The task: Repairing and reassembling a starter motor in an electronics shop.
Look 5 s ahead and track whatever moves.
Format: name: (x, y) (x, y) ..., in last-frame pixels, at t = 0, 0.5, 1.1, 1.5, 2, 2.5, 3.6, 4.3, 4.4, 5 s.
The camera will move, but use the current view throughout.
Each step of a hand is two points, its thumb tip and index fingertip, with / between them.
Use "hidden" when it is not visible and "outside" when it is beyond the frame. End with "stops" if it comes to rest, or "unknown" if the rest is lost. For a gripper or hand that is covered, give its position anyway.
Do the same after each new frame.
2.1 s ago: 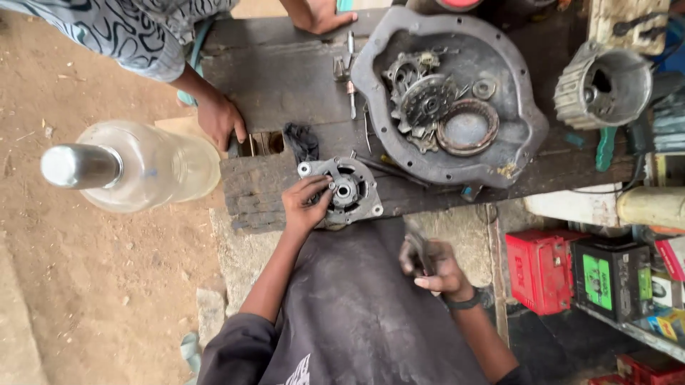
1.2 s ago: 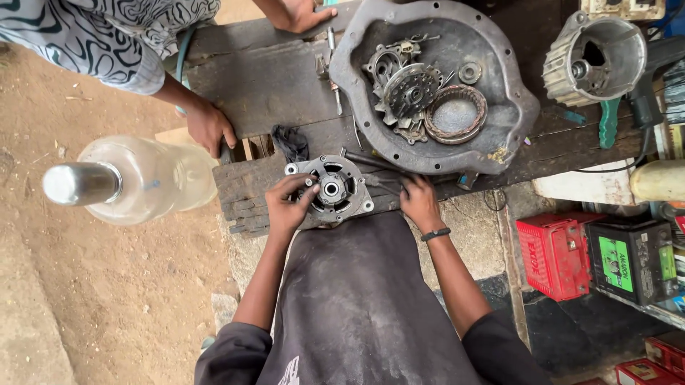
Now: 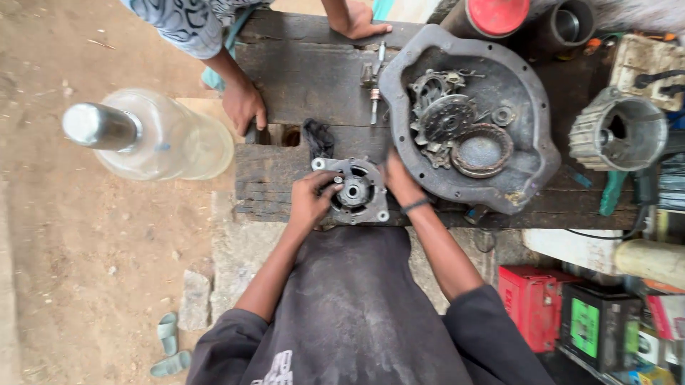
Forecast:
metal T-handle wrench: (400, 170) (422, 211) (393, 192) (386, 187) (382, 185) (374, 186) (376, 171) (383, 187) (389, 198) (430, 243)
small metal socket: (338, 180) (360, 185) (365, 183) (367, 187) hidden hidden hidden hidden hidden hidden
left hand: (340, 188)/(341, 176) (357, 188)/(358, 177) (363, 190)/(365, 180) (362, 189)/(365, 180) (364, 193)/(365, 181) (364, 197)/(361, 175) (364, 196)/(360, 180) (371, 191)/(373, 180) (372, 193)/(378, 182) (410, 243)/(409, 239)
right hand: (384, 164)/(394, 145) (414, 213)/(422, 208) (406, 203)/(409, 185) (396, 192)/(396, 174) (385, 188)/(384, 181) (378, 193)/(376, 184) (383, 180)/(373, 179) (387, 190)/(377, 183) (386, 201)/(381, 189) (445, 236)/(439, 227)

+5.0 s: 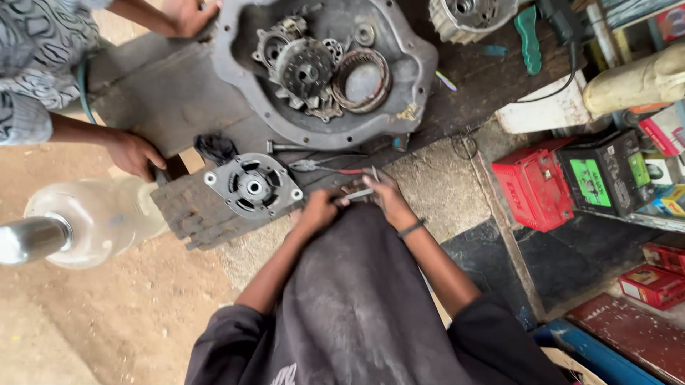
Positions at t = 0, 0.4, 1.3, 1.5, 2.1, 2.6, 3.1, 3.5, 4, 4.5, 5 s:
round aluminium end housing: (254, 186) (254, 186) (254, 186) (254, 186) (254, 186) (254, 186) (258, 188) (262, 189) (264, 190) (268, 191) (271, 189)
red-handled screwdriver: hidden hidden hidden hidden (435, 103) (541, 183) (258, 206) (229, 195) (154, 214) (153, 210) (190, 197)
metal T-handle wrench: (359, 194) (309, 184) (304, 170) (294, 161) (262, 134) stops
left hand: (345, 201)/(344, 197) (315, 179)/(320, 180) (322, 159)/(309, 148) (334, 175)/(322, 162) (304, 224)/(301, 217) (209, 224)/(198, 219) (221, 183)/(195, 172) (224, 177)/(198, 164) (211, 167)/(206, 159) stops
right hand: (368, 180)/(362, 173) (401, 157)/(392, 155) (435, 161)/(435, 158) (410, 106)/(419, 90) (434, 112)/(439, 105) (609, 201)/(565, 174) (270, 221)/(284, 214) (232, 205)/(252, 208) (165, 246)/(182, 217) (153, 234)/(182, 222) (188, 172)/(220, 188)

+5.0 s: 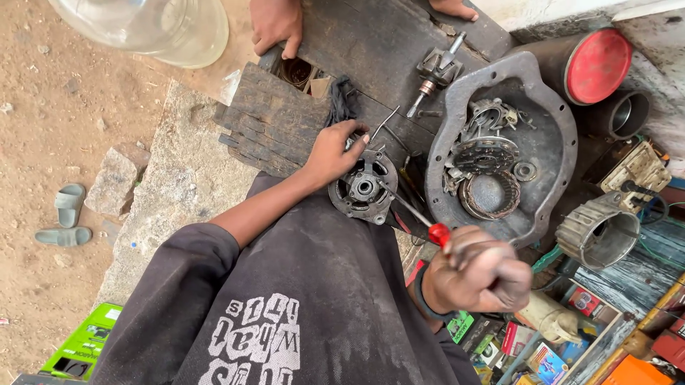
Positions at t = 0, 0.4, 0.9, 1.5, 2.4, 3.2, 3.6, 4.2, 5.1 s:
red-handled screwdriver: (439, 233) (439, 236) (440, 251) (413, 245) (397, 202) (451, 225) (451, 209) (452, 216) (457, 227)
pliers with worn red grips: (400, 214) (400, 214) (400, 214) (400, 214) (378, 204) (399, 272) outside (549, 371) (507, 357)
left hand: (365, 139)/(364, 129) (368, 145)/(368, 125) (414, 256)/(457, 219) (439, 263)/(422, 246) (426, 212)/(419, 204) (481, 245)/(442, 231) (475, 223)/(443, 214) (470, 229)/(443, 222) (467, 246)/(465, 239)
right hand: (495, 247)/(486, 269) (493, 238)/(485, 259) (462, 285)/(483, 225) (387, 248)/(395, 237) (362, 230)/(381, 227) (375, 304)/(401, 284) outside (509, 383)/(521, 380) outside

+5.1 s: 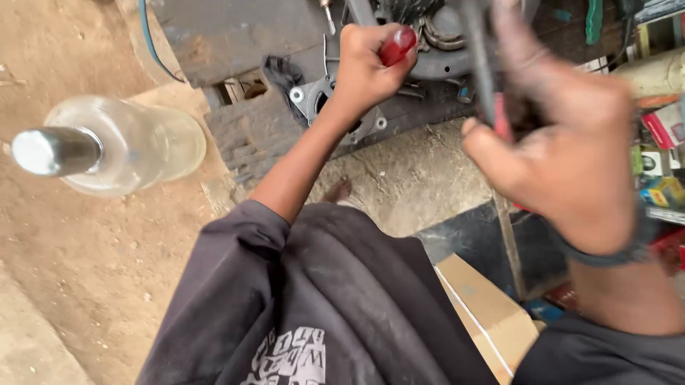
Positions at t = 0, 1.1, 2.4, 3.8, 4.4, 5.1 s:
round aluminium end housing: (334, 110) (334, 110) (340, 110) (341, 110) (350, 103) (322, 76)
red-handled screwdriver: (394, 49) (402, 41) (353, 77) (449, 181) (503, 156) (550, 134)
pliers with worn red grips: (488, 80) (415, 123) (406, 118) stops
left hand: (416, 54)/(410, 50) (410, 32)/(387, 55) (302, 90)/(313, 90) (305, 90)/(301, 101) (352, 142)/(367, 64) (304, 81)/(298, 48)
right hand: (478, 116)/(495, 2) (409, 147)/(424, 121) (421, 75)/(420, 86) (495, 166)/(488, 177) (387, 246)/(386, 244) (515, 146)/(537, 138)

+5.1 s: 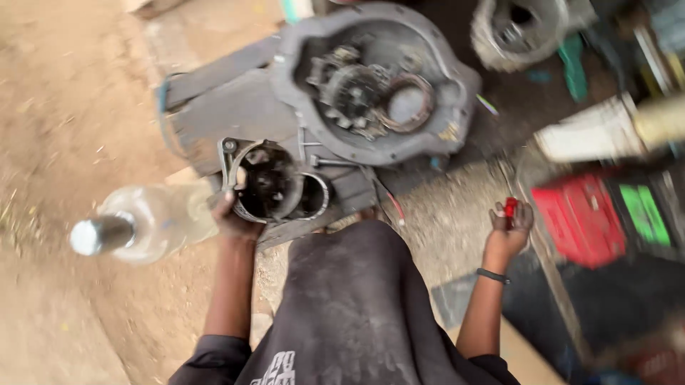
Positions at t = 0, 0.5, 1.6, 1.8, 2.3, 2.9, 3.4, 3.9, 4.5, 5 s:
round aluminium end housing: (263, 182) (314, 212) (388, 221) (389, 221) (386, 208) (380, 206) (383, 213) (359, 192) (318, 188) (325, 189)
red-handled screwdriver: (511, 210) (468, 170) (443, 175) (432, 170) (457, 159) (446, 172) stops
left hand: (242, 192)/(251, 156) (237, 250)/(306, 176) (293, 213)/(384, 193) (292, 210)/(393, 193) (296, 204)/(378, 181) (306, 223)/(362, 189) (307, 237)/(360, 201) (364, 232)/(304, 185) (326, 219)/(284, 173) (338, 225)/(292, 172)
right hand: (498, 212)/(522, 202) (455, 178)/(469, 158) (447, 179)/(457, 163) (410, 191)/(407, 182) (459, 177)/(460, 161) (467, 166)/(466, 156) (413, 237)/(416, 217) (389, 220)/(390, 204) (386, 219)/(386, 200) (381, 229)/(378, 206)

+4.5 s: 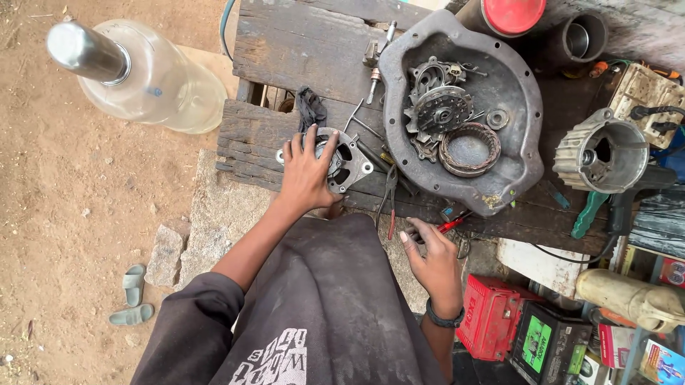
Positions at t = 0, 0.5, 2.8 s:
round aluminium end housing: (330, 160) (334, 166) (300, 155)
left hand: (337, 196)/(335, 130) (344, 209)/(341, 135) unknown
right hand: (402, 234)/(411, 218) (386, 239)/(394, 218) (355, 257)/(357, 256)

